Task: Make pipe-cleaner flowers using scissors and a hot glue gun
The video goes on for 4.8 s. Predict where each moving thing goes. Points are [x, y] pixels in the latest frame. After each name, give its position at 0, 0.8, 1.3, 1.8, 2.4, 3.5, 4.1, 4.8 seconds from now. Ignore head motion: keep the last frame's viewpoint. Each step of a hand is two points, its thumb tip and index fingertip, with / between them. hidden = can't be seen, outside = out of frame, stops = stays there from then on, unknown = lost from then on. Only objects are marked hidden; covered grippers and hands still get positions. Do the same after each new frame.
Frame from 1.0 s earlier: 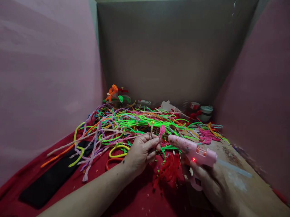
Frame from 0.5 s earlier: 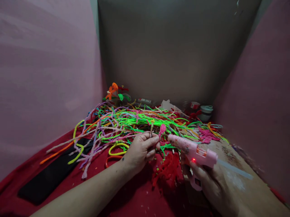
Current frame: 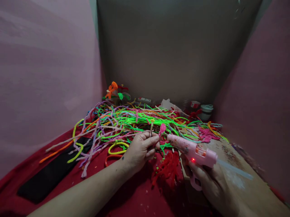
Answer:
pink hot glue gun: [198, 154] [198, 154] [198, 157] [216, 157] [249, 179] [253, 186] stops
flower stem with yellow tip: [151, 130] [151, 130] [151, 130] [152, 130] [155, 131] [163, 138] [170, 139] [173, 143]
pink pipe-cleaner petal: [163, 128] [163, 129] [163, 129] [163, 130] [166, 132] [177, 141] [186, 139] [185, 142]
left hand: [160, 136]/[159, 139] [160, 138]/[158, 140] [160, 137]/[159, 140] [161, 137]/[159, 141] [163, 140]/[161, 143] [170, 149]/[170, 158] [169, 142]/[168, 152] [171, 147]/[171, 157]
right hand: [190, 161]/[192, 170] [189, 162]/[189, 167] [191, 166]/[186, 167] [210, 165]/[207, 152] [250, 186]/[251, 174] [172, 152]/[171, 149] [179, 147]/[181, 146] [175, 148]/[175, 144]

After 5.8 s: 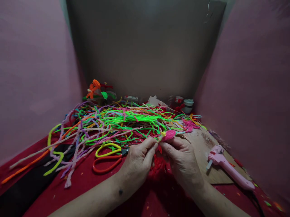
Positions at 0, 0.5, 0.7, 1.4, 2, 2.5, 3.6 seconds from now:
flower stem with yellow tip: [160, 139] [162, 139] [162, 139] [162, 139] [162, 140] [162, 139] [152, 131]
pink pipe-cleaner petal: [170, 135] [173, 137] [173, 137] [174, 136] [174, 136] [172, 134] [159, 123]
left hand: [158, 147]/[158, 156] [159, 149]/[164, 151] [160, 149]/[163, 151] [160, 148]/[162, 153] [158, 148]/[161, 150] [161, 144]/[160, 157] [153, 136]/[151, 144]
right hand: [161, 144]/[161, 142] [163, 144]/[163, 141] [163, 144]/[164, 142] [162, 144]/[163, 142] [161, 147]/[161, 143] [162, 145]/[161, 146] [194, 117]/[192, 119]

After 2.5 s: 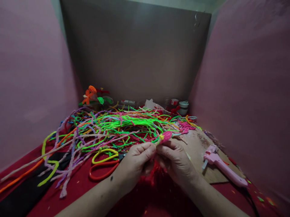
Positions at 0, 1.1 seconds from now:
flower stem with yellow tip: [158, 142] [148, 134]
pink pipe-cleaner petal: [167, 137] [154, 127]
left hand: [157, 147]/[156, 160] [149, 139]/[147, 147]
right hand: [157, 148]/[157, 149] [189, 119]/[188, 121]

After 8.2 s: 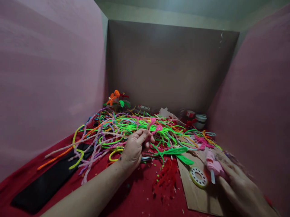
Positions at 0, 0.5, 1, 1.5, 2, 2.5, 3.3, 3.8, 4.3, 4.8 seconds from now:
pink hot glue gun: [215, 166] [236, 184] [240, 187] stops
flower stem with yellow tip: [148, 127] [153, 131] [158, 136] [160, 137] [165, 142] [165, 142] [166, 147] [168, 149] [168, 148] [161, 139]
pink pipe-cleaner petal: [153, 121] [158, 124] [165, 129] [166, 128] [168, 131] [168, 133] [169, 135] [169, 136] [169, 135] [160, 127]
pink pipe-cleaner petal: [159, 128] [165, 131] [174, 140] [183, 138] [177, 141] [175, 139] [177, 143] [178, 143] [178, 141] [168, 131]
left hand: [150, 130]/[150, 137] [155, 134]/[154, 140] [159, 139]/[160, 148] [162, 141]/[164, 148] [163, 145]/[162, 156] [163, 146]/[161, 156] [167, 151]/[161, 156] [169, 153]/[166, 155] [169, 153]/[167, 154] [164, 143]/[159, 145]
right hand: [219, 172]/[215, 159] [246, 192]/[239, 187] [166, 147]/[163, 148] [170, 145]/[170, 144] [165, 147]/[165, 152] [164, 149]/[161, 146] [167, 152]/[169, 152] [169, 153]/[168, 159] [168, 153]/[164, 148] [170, 153]/[165, 147]

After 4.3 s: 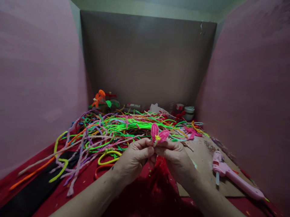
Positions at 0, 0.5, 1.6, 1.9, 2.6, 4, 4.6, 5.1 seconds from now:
pink hot glue gun: [224, 169] [224, 169] [224, 169] [224, 169] [224, 169] hidden [186, 139] [184, 144]
flower stem with yellow tip: [155, 144] [148, 136] [147, 135] [148, 138] [152, 141] [150, 138] [139, 128] [145, 132]
pink pipe-cleaner petal: [155, 131] [146, 124] [146, 125] [148, 127] [155, 131] [151, 127] [140, 118] [145, 122]
pink pipe-cleaner petal: [164, 136] [154, 127] [153, 128] [156, 129] [161, 134] [159, 131] [147, 120] [153, 125]
pink pipe-cleaner petal: hidden hidden [200, 124] [175, 132] [167, 143] [162, 133] [151, 122] [156, 127]
left hand: [156, 149]/[155, 150] [151, 139]/[146, 142] [150, 139]/[148, 139] [152, 142]/[151, 139] [155, 146]/[155, 147] [153, 141]/[151, 145] [143, 132]/[142, 134] [148, 136]/[147, 140]
right hand: [155, 149]/[151, 144] [158, 148]/[153, 143] [201, 122]/[200, 121] [187, 133]/[185, 130] [172, 149]/[171, 138] unknown

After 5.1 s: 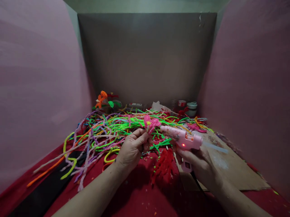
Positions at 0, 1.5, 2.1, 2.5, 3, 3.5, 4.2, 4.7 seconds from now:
pink hot glue gun: [186, 139] [185, 141] [184, 141] [185, 142] [185, 142] [186, 155] [240, 172] [233, 164]
right hand: [178, 150]/[182, 158] [177, 149]/[178, 158] [177, 150]/[182, 159] [179, 151]/[178, 156] [178, 152]/[177, 153] [183, 159]/[176, 155] [245, 179]/[242, 175] [235, 167]/[233, 164]

